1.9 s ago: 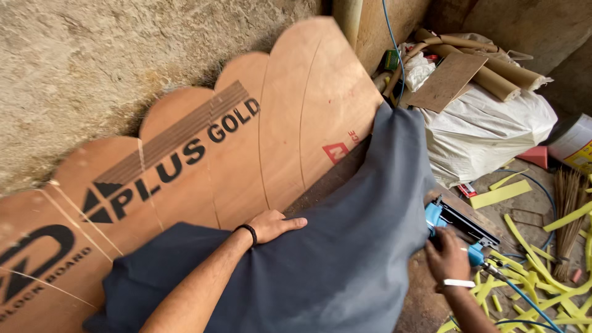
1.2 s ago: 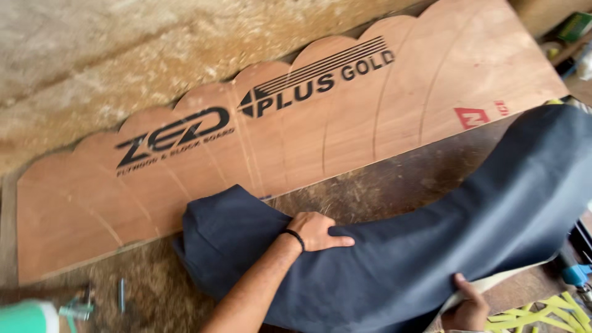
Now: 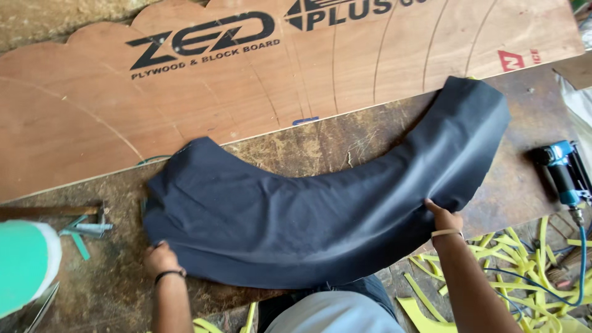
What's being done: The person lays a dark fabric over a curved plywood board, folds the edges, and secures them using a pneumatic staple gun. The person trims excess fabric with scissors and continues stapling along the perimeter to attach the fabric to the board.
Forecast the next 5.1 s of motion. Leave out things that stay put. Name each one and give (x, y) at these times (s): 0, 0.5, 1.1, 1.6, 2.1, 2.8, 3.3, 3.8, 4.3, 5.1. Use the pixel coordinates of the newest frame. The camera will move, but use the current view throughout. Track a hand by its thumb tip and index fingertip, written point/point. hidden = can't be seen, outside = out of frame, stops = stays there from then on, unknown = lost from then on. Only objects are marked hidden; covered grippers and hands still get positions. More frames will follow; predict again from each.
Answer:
dark grey fabric with cream backing: (338, 227) (330, 207) (325, 227) (313, 237) (336, 232) (378, 216) (349, 222) (349, 226) (344, 230) (347, 224)
left hand: (163, 239)/(163, 239) (141, 231)/(133, 225) (205, 189)/(189, 173) (210, 179)/(200, 158) (190, 224)/(166, 233) (209, 274)/(207, 281) (215, 274)/(219, 276) (273, 289)/(264, 287) (327, 300)/(318, 293) (291, 288)/(290, 296)
right hand: (429, 203)/(436, 205) (435, 203)/(439, 198) (347, 200)/(347, 173) (382, 210)/(385, 191) (482, 161)/(496, 146) (451, 129)/(456, 129) (505, 143)/(510, 145) (529, 162)/(534, 159) (483, 199)/(475, 195) (486, 188)/(489, 180)

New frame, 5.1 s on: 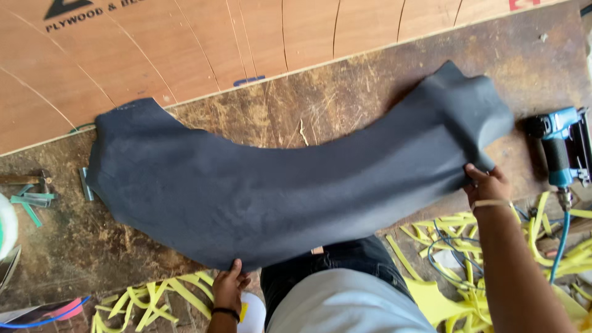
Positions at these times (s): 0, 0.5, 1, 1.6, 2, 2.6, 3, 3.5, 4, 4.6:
dark grey fabric with cream backing: (301, 199) (296, 199) (293, 196) (320, 190) (303, 190) (268, 180) (274, 171) (288, 189) (285, 178) (353, 165)
curved foam-padded plywood board: hidden hidden hidden hidden hidden (265, 155) (256, 119) (275, 135) (308, 124) (356, 114)
left hand: (239, 259)/(240, 265) (218, 249)/(219, 253) unknown
right hand: (473, 166)/(479, 156) (528, 130)/(543, 130) (499, 135)/(517, 133) (388, 146)/(412, 116) (448, 96)/(489, 80) (545, 107)/(542, 92) (494, 158)/(514, 148) (469, 154)/(503, 138) (468, 138)/(464, 140) (500, 136)/(487, 129)

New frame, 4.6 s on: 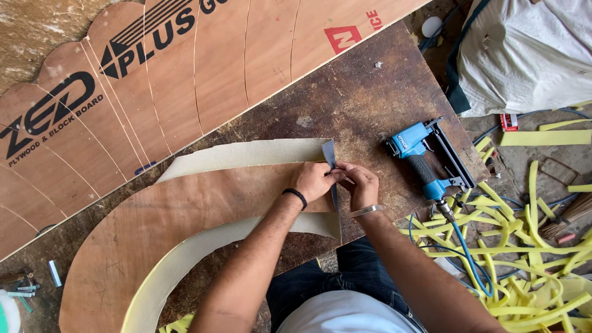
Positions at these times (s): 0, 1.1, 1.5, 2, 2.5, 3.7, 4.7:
dark grey fabric with cream backing: (217, 237) (196, 250) (183, 260) (182, 259) (184, 259) (182, 254) (186, 258)
curved foam-padded plywood board: (194, 202) (148, 226) stops
blue pneumatic staple gun: (429, 160) (426, 151) (346, 184) (345, 176) (388, 159) stops
left hand: (342, 173)/(331, 178) (315, 174)/(306, 181) (309, 171)/(300, 178) (305, 174)/(301, 174) (300, 180)/(296, 174) (325, 202)/(302, 160) (321, 202)/(304, 156)
right hand: (353, 165)/(344, 161) (406, 167)/(432, 141) (353, 198)/(368, 191) (354, 191)/(370, 183) (327, 211)/(345, 191) (305, 215)/(318, 218) (321, 255)/(327, 257)

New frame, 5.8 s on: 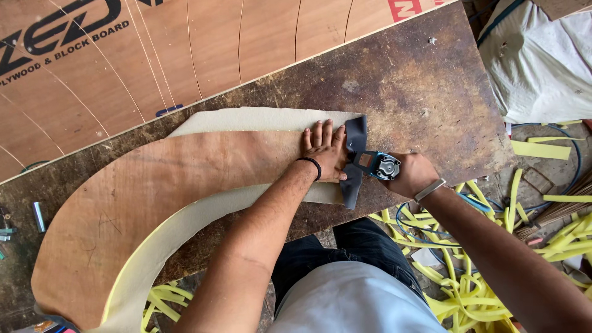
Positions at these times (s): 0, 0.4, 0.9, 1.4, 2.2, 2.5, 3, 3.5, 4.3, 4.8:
dark grey fabric with cream backing: (190, 217) (187, 221) (188, 216) (198, 212) (187, 220) (190, 212) (260, 117) (211, 204) stops
blue pneumatic staple gun: (376, 166) (378, 175) (398, 168) (441, 142) (441, 142) (441, 142) (441, 142) (441, 142) (373, 184) (400, 166)
left hand: (343, 180)/(340, 126) (341, 180)/(340, 127) (340, 177)/(340, 125) (349, 180)/(340, 123) (351, 186)/(341, 123) (348, 187)/(344, 123) (336, 182)/(352, 128) (353, 166)/(354, 124) (353, 152)/(358, 125) (352, 150)/(352, 119)
right hand: (383, 178)/(386, 162) (385, 190)/(389, 172) (399, 185)/(405, 162) (361, 208)/(367, 185) (349, 197)/(344, 201) (349, 196)/(344, 202) (349, 163)/(349, 170) (379, 143)/(373, 140) (370, 205)/(381, 204) (391, 180)/(403, 180)

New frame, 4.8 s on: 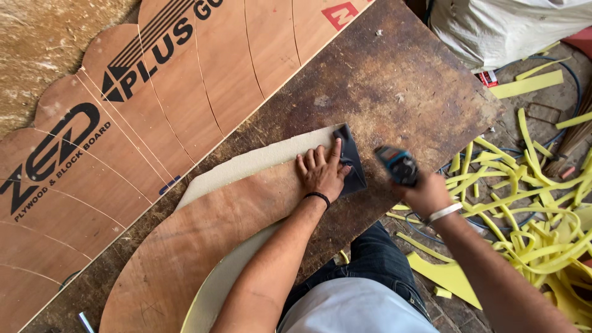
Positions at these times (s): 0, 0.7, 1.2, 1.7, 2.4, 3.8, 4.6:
dark grey fabric with cream backing: (231, 265) (253, 163) (242, 168) (240, 171) (226, 175) (216, 280) (247, 278)
curved foam-padded plywood board: (204, 233) (207, 230) (201, 230) (199, 235) (196, 239) (196, 239) (226, 238)
blue pneumatic staple gun: (398, 165) (432, 138) (432, 138) (432, 138) (426, 124) (385, 171) (380, 211)
left hand: (347, 165)/(337, 137) (327, 133)/(334, 122) (343, 131)/(342, 134) (350, 151)/(350, 156) (340, 183)/(345, 166) (294, 198)/(294, 186) (173, 289)/(143, 293)
right hand: (394, 181)/(405, 177) (340, 156)/(366, 144) (345, 153)/(348, 148) (324, 187)/(332, 170) (403, 145)/(426, 112) (385, 190)/(399, 186) (368, 233)/(387, 225)

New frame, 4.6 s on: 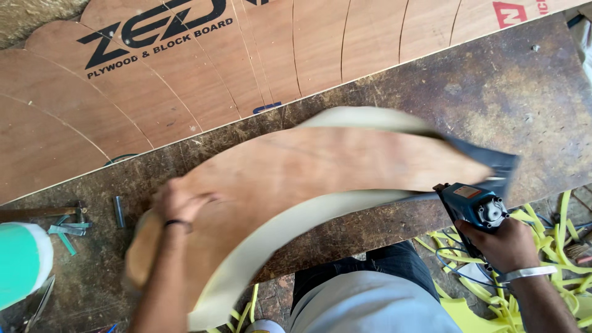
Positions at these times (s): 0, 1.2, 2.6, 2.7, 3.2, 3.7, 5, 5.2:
dark grey fabric with cream backing: (291, 222) (426, 210) (408, 192) (403, 193) (343, 216) (308, 226) (336, 209) (335, 210)
curved foam-padded plywood board: (273, 178) (444, 163) (416, 137) stops
blue pneumatic staple gun: (474, 209) (384, 152) stops
left hand: (220, 199)/(183, 189) (284, 146)/(281, 145) (245, 162)/(240, 163) (238, 174)/(231, 181) (228, 183)/(228, 187) (225, 182)/(225, 178) (237, 229)/(238, 235) (223, 207)/(220, 209)
right hand: (459, 224)/(475, 225) (476, 105)/(498, 111) (358, 100)/(369, 95) (362, 87)/(368, 88) (283, 177)/(278, 152) (232, 214)/(221, 190) (264, 125)/(264, 124) (242, 141)/(242, 138)

